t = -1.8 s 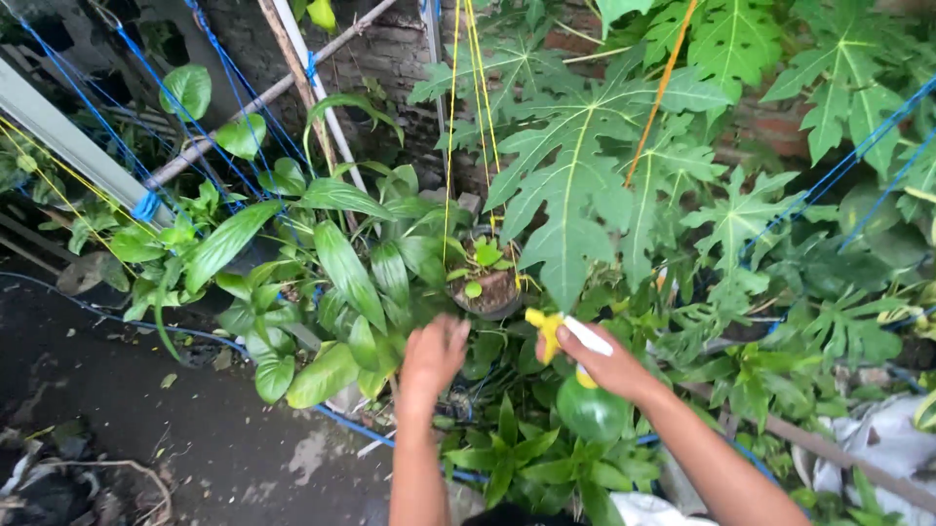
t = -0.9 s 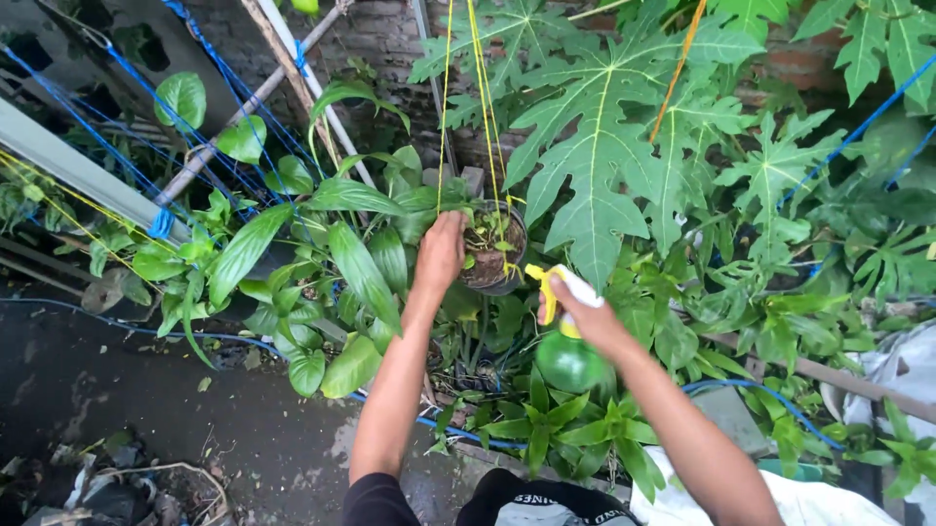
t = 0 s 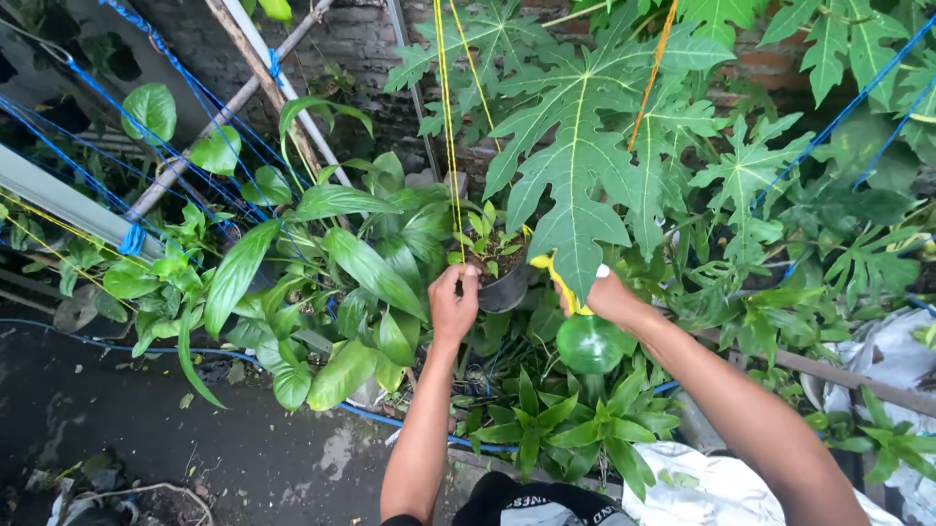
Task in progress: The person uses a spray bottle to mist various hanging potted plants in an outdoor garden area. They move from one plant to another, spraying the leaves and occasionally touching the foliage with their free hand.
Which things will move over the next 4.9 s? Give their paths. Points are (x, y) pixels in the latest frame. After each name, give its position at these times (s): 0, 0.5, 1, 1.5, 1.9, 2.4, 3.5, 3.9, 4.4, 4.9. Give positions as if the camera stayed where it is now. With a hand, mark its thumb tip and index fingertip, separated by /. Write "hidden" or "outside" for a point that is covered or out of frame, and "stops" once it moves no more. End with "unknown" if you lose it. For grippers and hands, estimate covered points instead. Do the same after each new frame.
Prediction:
green spray bottle with yellow and white trigger: (589, 324) (642, 385) (607, 404) (583, 393) (574, 380) (572, 378) (454, 409) (409, 434) (341, 405) (299, 404)
black hanging pot with seedling and yellow strings: (493, 272) (477, 255) stops
left hand: (471, 269)/(479, 275) (590, 343)/(554, 324) (569, 294)/(568, 274) (547, 308)/(545, 290) (543, 295)/(548, 282) (561, 289)/(565, 287) (379, 319)/(336, 277) (326, 326)/(320, 314) (294, 327)/(289, 313) (317, 289)/(329, 297)
right hand: (545, 261)/(545, 284) (639, 324)/(620, 332) (599, 360)/(591, 351) (569, 356)/(566, 356) (568, 332)/(562, 343) (588, 332)/(573, 348) (439, 369)/(440, 390) (393, 391)/(397, 406) (341, 356)/(340, 373) (305, 348)/(306, 349)

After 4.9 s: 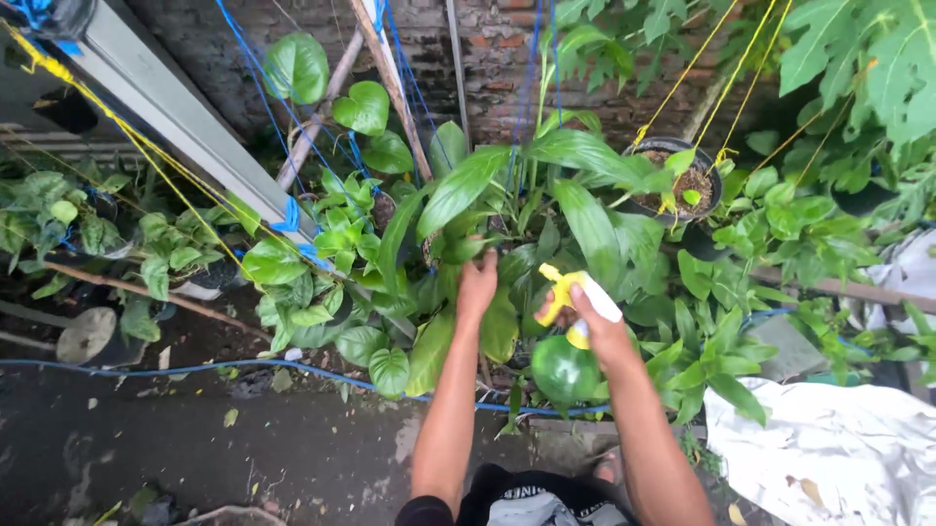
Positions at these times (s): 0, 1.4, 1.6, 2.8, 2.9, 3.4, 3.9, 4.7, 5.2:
green spray bottle with yellow and white trigger: (567, 346) (527, 349) (511, 381) (568, 326) (571, 331) (636, 299) (623, 286) (685, 257) (688, 265)
hanging peace lily with long leaves: (529, 193) (567, 201) (555, 203) (542, 184) (532, 190) (534, 187) (548, 188) (551, 177) (530, 184)
left hand: (498, 243)/(495, 255) (493, 291)/(491, 273) (466, 288)/(475, 278) (562, 218)/(530, 184) (531, 213)/(519, 193) (567, 226)/(556, 166) (535, 232)/(533, 203) (602, 200)/(600, 175) (520, 239)/(525, 197)
right hand: (569, 287)/(551, 292) (523, 308)/(524, 324) (485, 352)/(487, 344) (592, 279)/(569, 295) (575, 287)/(562, 288) (627, 261)/(628, 248) (640, 238)/(597, 238) (689, 211)/(676, 200) (676, 229)/(647, 195)

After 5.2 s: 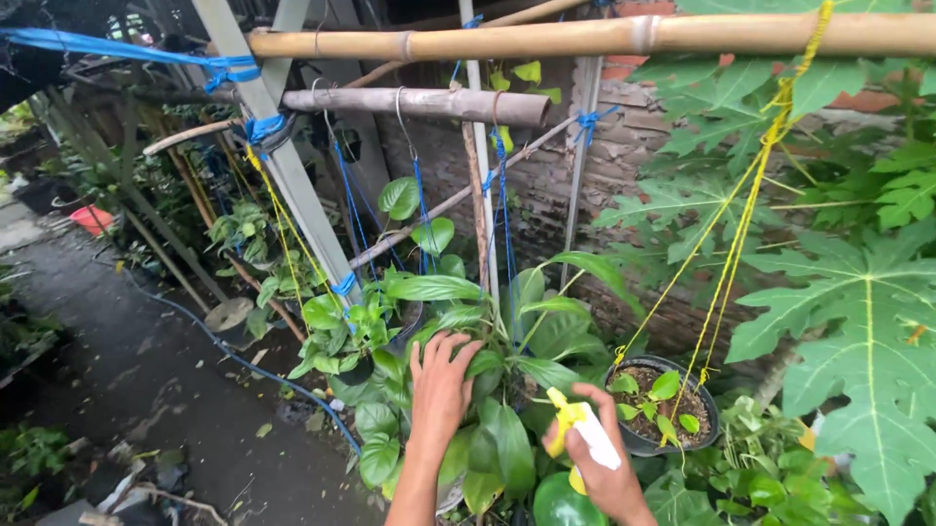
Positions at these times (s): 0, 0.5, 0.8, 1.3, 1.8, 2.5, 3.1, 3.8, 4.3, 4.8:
green spray bottle with yellow and white trigger: (573, 479) (571, 480) (559, 479) (550, 496) (434, 489) (349, 445) (343, 386) (356, 395) (371, 436) (363, 422)
left hand: (463, 379)/(477, 345) (471, 399)/(478, 361) (451, 382)/(443, 349) (390, 378)/(394, 371) (413, 382)/(405, 369) (365, 350)/(342, 315) (361, 344)/(357, 307) (339, 349)/(340, 327) (361, 399)/(378, 399) (363, 400)/(386, 416)
right hand: (567, 434)/(572, 392) (571, 423)/(578, 395) (547, 433)/(560, 376) (543, 469)/(561, 419) (431, 440)/(454, 429) (337, 410)/(375, 390) (347, 338)/(370, 330) (368, 337)/(379, 338) (380, 394)/(404, 375) (351, 384)/(407, 364)

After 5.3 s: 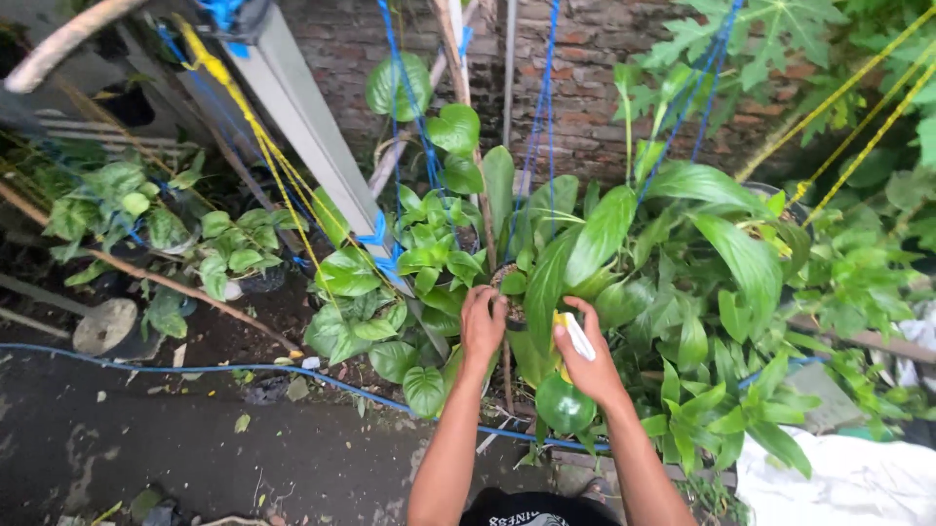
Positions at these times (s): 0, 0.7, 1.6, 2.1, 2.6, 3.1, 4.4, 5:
green spray bottle with yellow and white trigger: (566, 380) (509, 369) (495, 345) (496, 321) (499, 309) (497, 312) (522, 399) (548, 425)
left hand: (499, 299)/(498, 291) (449, 290)/(437, 286) (427, 285)/(411, 272) (418, 283)/(408, 275) (407, 280)/(398, 272) (408, 279)/(400, 273) (485, 346)/(487, 325) (514, 356)/(528, 357)
right hand: (557, 333)/(565, 303) (501, 336)/(497, 317) (486, 290)/(491, 263) (481, 265)/(489, 233) (483, 247)/(491, 244) (473, 257)/(479, 250) (526, 341)/(507, 308) (540, 404)/(548, 351)

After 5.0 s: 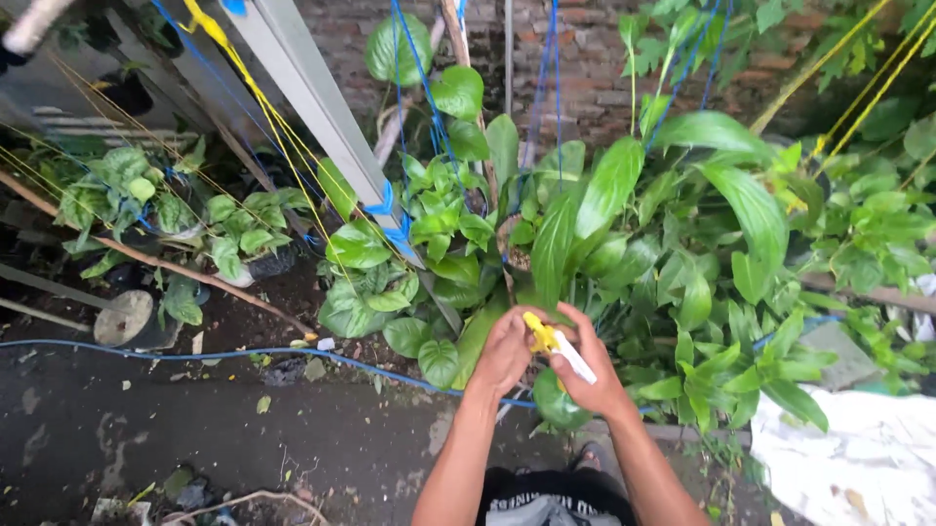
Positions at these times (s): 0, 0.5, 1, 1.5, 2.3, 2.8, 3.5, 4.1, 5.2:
green spray bottle with yellow and white trigger: (560, 380) (560, 381) (551, 385) (526, 360) (484, 316) (477, 303) (468, 302) (477, 304) (426, 332)
left hand: (524, 315)/(538, 316) (529, 319)/(540, 318) (523, 325)/(545, 310) (471, 297)/(506, 287) (440, 283)/(455, 277) (436, 268)/(445, 264) (433, 271)/(441, 275) (439, 270)/(441, 273) (351, 287)/(353, 283)
right hand: (551, 360)/(558, 309) (548, 359)/(555, 309) (537, 358)/(551, 305) (514, 331)/(528, 286) (467, 288)/(484, 257) (455, 290)/(480, 242) (456, 274)/(480, 252) (456, 276)/(487, 236) (410, 291)/(413, 277)

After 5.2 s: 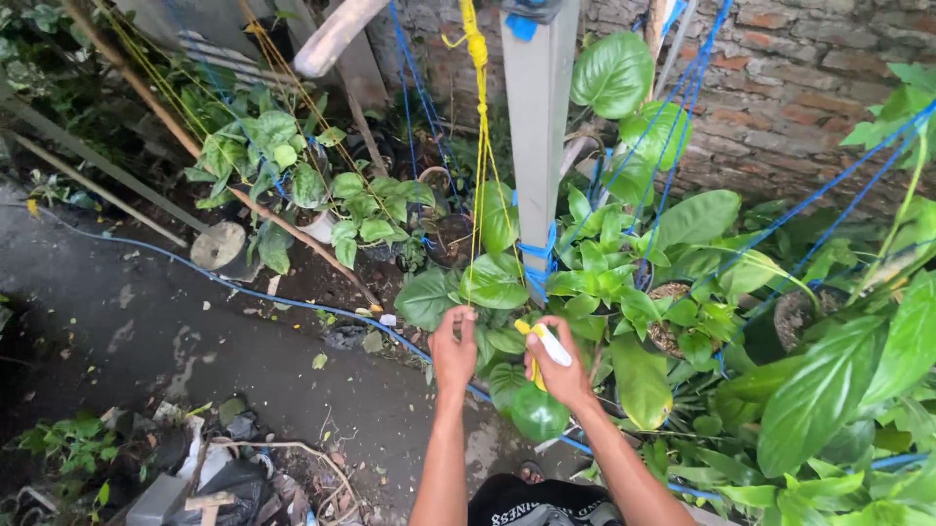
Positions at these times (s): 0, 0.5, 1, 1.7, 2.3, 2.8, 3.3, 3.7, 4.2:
green spray bottle with yellow and white trigger: (540, 390) (540, 379) (563, 409) (664, 451) outside outside outside outside outside
left hand: (470, 316)/(472, 312) (471, 327)/(476, 320) (524, 351)/(523, 329) (603, 380)/(620, 383) (725, 474)/(732, 473) (814, 521)/(850, 520) (929, 491)/outside outside outside
right hand: (532, 339)/(537, 323) (523, 339)/(529, 304) (565, 368)/(547, 327) (657, 421)/(659, 433) outside/(699, 514) outside outside outside outside

